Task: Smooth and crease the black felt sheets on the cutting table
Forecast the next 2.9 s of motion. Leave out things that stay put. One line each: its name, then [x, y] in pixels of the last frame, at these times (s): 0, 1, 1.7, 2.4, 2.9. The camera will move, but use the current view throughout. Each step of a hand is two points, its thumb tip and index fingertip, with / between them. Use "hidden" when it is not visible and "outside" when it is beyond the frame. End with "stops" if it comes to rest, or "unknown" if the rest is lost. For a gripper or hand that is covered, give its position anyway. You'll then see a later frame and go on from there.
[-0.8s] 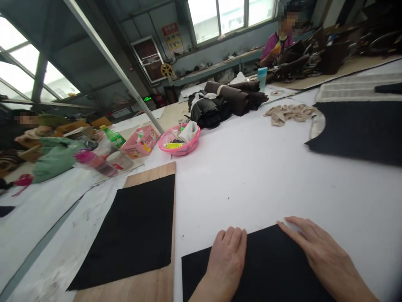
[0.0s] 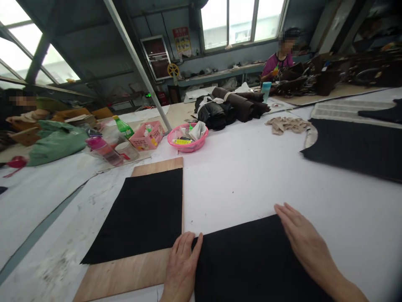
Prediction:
black felt sheet: [258, 273] [258, 273] [258, 273] [254, 265] [251, 262]
left hand: [192, 250]/[203, 235] [189, 250]/[202, 234] [188, 250]/[202, 234] [197, 243]/[204, 230] [217, 236]/[217, 243]
right hand: [281, 227]/[271, 211] [233, 242]/[227, 223] [272, 230]/[268, 217] [240, 227]/[238, 228] [247, 227]/[248, 231]

